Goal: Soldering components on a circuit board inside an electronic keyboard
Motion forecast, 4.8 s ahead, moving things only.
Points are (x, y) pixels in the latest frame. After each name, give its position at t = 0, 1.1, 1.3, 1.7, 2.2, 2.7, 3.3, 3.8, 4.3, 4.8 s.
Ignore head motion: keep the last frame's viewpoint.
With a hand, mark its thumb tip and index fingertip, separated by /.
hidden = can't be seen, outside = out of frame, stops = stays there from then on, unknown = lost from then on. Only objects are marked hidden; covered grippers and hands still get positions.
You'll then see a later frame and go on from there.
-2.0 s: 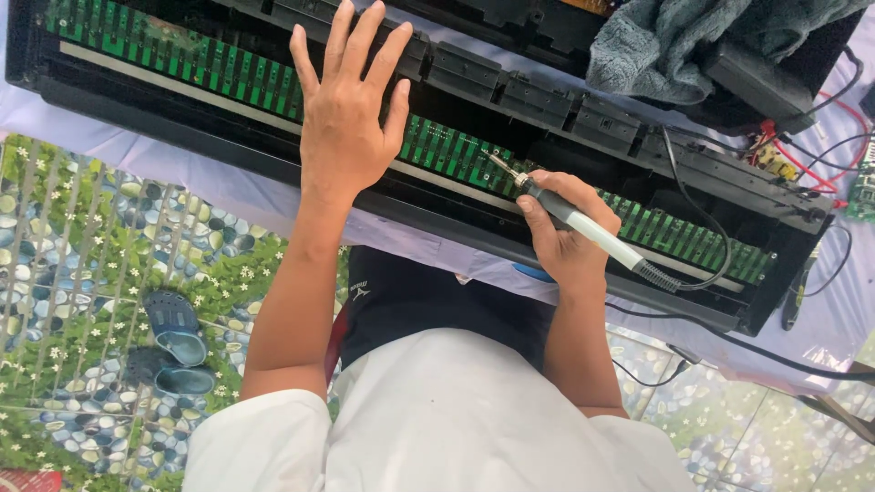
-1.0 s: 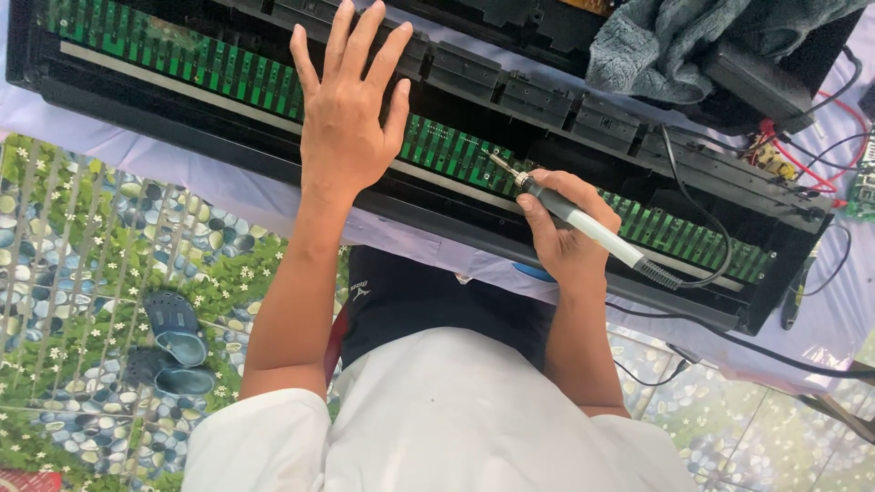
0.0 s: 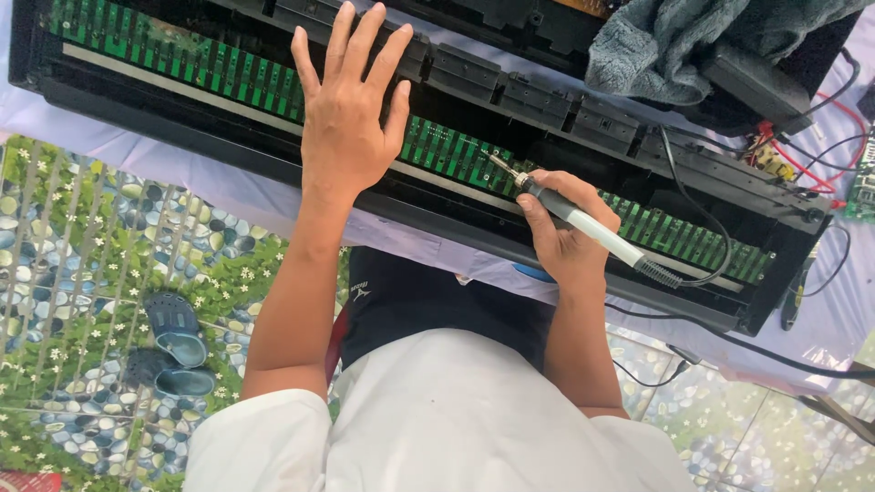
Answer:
white and gray soldering iron: (581, 220) (574, 223) (574, 217) (590, 188) (587, 198) stops
left hand: (405, 79)/(408, 30) (404, 113)/(405, 63) (403, 116)/(401, 68) (405, 103)/(402, 56) (407, 93)/(404, 40) (408, 84)/(405, 31) (411, 69)/(408, 9) (410, 69)/(409, 9) (411, 72)/(410, 8) (404, 73)/(405, 14)
right hand: (525, 197)/(540, 180) (515, 204)/(527, 188) (515, 198)/(527, 183) (523, 175)/(533, 164) (523, 174)/(535, 162) (531, 172)/(542, 159) stops

